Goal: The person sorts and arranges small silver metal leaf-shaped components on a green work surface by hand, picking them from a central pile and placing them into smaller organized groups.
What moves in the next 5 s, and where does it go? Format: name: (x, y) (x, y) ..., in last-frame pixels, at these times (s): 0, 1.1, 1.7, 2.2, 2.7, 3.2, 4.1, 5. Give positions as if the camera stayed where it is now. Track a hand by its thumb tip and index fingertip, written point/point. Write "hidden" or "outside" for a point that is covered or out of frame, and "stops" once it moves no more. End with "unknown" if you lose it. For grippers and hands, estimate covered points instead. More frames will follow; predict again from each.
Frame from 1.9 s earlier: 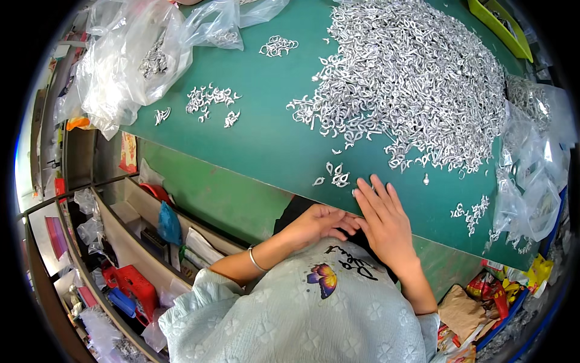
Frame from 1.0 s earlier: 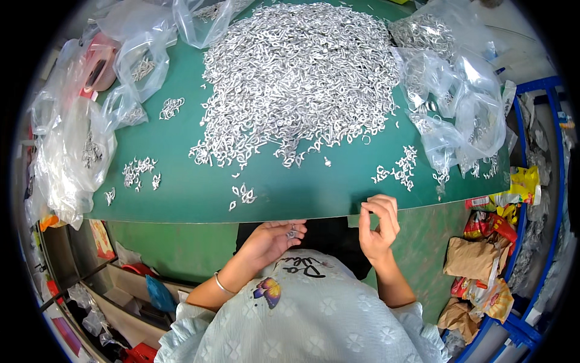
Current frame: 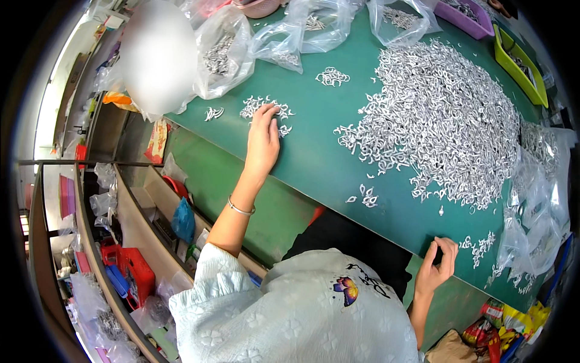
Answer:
left hand: (276, 120)/(277, 107) (356, 213)/(364, 188) (367, 213)/(381, 200) (378, 204)/(393, 190) (388, 220)/(401, 209) (382, 216)/(392, 207) (383, 221)/(393, 209) (378, 216)/(387, 206)
right hand: (433, 243)/(435, 239) (428, 251)/(445, 231) (411, 240)/(433, 213) (409, 228)/(427, 201) (402, 242)/(421, 217) (382, 235)/(395, 202) (384, 255)/(399, 222) (434, 249)/(461, 232)

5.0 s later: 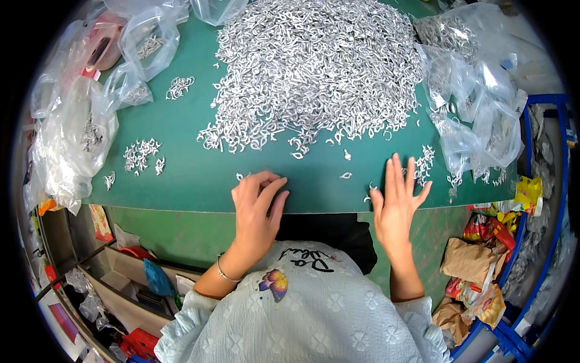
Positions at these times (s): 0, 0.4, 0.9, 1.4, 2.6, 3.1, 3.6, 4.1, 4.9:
bunch of curved silver pieces: (370, 193) (347, 208) (321, 224) (230, 234) (143, 160) hidden hidden hidden hidden
left hand: (283, 194)/(284, 181) (335, 214)/(353, 216) (331, 202)/(343, 208) (233, 207)/(250, 217) (139, 165)/(139, 148) (168, 153)/(172, 142) (308, 184)/(308, 167) (287, 169)/(303, 152) (283, 188)/(297, 166)
right hand: (370, 191)/(390, 161) (354, 220)/(359, 184) (328, 232)/(324, 216) (288, 186)/(287, 174) (325, 174)/(330, 144) (332, 202)/(338, 162) (335, 192)/(337, 161) (331, 204)/(328, 180) (327, 202)/(329, 172)

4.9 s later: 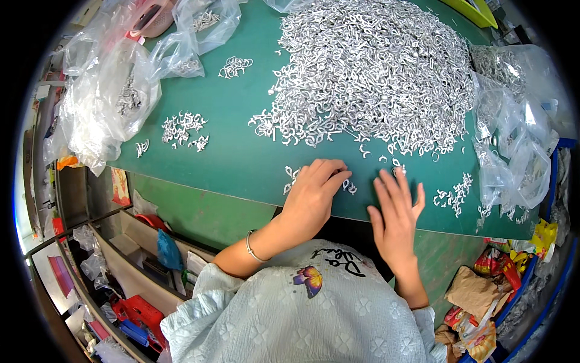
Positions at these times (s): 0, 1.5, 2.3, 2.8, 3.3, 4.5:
left hand: (328, 188)/(347, 170) (322, 181)/(333, 168) (297, 174)/(307, 163) (314, 176)/(318, 161) (321, 180)/(326, 164) (217, 140)/(213, 137)
right hand: (366, 210)/(375, 181) (349, 181)/(351, 171) (322, 170)/(322, 160) (332, 184)/(337, 174) (374, 183)/(377, 181) (389, 188)/(393, 179)

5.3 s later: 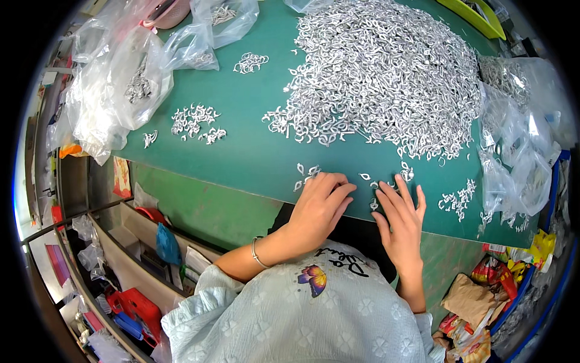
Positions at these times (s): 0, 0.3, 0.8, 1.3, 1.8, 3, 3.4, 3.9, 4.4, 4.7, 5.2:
bunch of curved silver pieces: hidden hidden hidden hidden hidden (354, 193) (354, 193) (354, 193) (346, 188) (348, 200) (351, 217)
silver leaf piece: hidden hidden hidden hidden hidden hidden (407, 197) (398, 185) stops
left hand: (349, 201)/(355, 188) (359, 174)/(364, 162) (375, 213)/(389, 196) (364, 208)/(375, 194) (359, 204)/(367, 195) (359, 239)/(366, 235) (358, 239)/(367, 235) (355, 214)/(371, 221) (351, 211)/(370, 217) (340, 202)/(364, 212) (351, 198)/(372, 203)
right hand: (376, 212)/(381, 191) (395, 216)/(400, 198) (394, 218)/(401, 199) (384, 213)/(395, 187) (386, 212)/(402, 182) (380, 231)/(403, 195) (392, 227)/(411, 192) (362, 237)/(384, 202) (342, 237)/(353, 196) (339, 236)/(339, 198) (360, 241)/(356, 207)

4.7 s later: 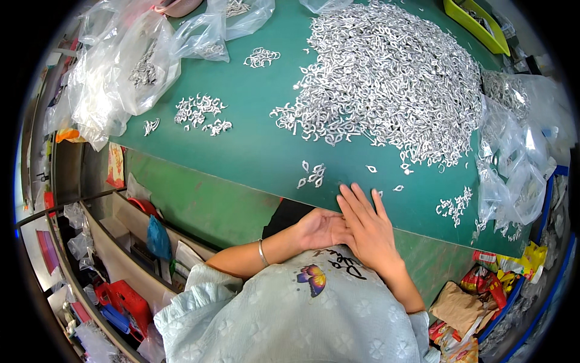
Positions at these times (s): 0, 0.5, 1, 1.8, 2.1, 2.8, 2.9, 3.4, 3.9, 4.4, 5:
bunch of curved silver pieces: (347, 201) (349, 218) (343, 219) (241, 189) (194, 131) hidden hidden hidden hidden hidden hidden
silver leaf piece: (372, 169) (372, 169) (372, 169) (372, 169) (372, 169) (372, 169) (372, 169) (343, 176) hidden hidden hidden
left hand: (340, 203)/(362, 214) (350, 199)/(370, 205) (349, 200)/(367, 207) (228, 178)/(244, 170) (180, 124)/(191, 110) (314, 192)/(315, 166) (318, 189)/(320, 162) (318, 185)/(316, 158) (313, 185)/(315, 159) (333, 194)/(337, 181) (332, 187)/(339, 177)
right hand: (338, 236)/(339, 198) (358, 242)/(356, 208) (352, 243)/(359, 205) (375, 223)/(380, 201) (379, 223)/(380, 204) (355, 225)/(382, 188) (349, 220)/(376, 180) (341, 221)/(350, 176) (329, 209)/(352, 160) (366, 199)/(393, 164) (389, 202)/(416, 175)

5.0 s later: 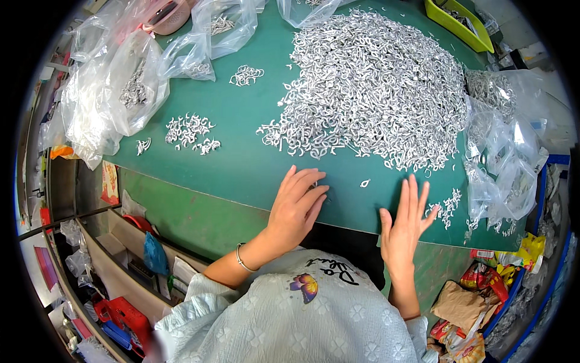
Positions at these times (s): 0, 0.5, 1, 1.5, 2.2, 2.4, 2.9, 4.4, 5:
silver leaf piece: (365, 183) (338, 181) hidden hidden hidden hidden hidden hidden hidden
left hand: (320, 199)/(327, 189) (320, 202)/(327, 188) (327, 212)/(338, 197) (321, 206)/(328, 191) (332, 216)/(345, 198) (320, 210)/(327, 194) (311, 203)/(319, 191) (292, 203)/(297, 190) (210, 150)/(213, 137)
right hand: (379, 210)/(403, 182) (327, 236)/(344, 194) (361, 201)/(376, 167) (353, 196)/(365, 164) (363, 207)/(365, 184) (357, 194)/(357, 168) (357, 198)/(356, 181) (330, 194)/(331, 187) (355, 198)/(352, 190)

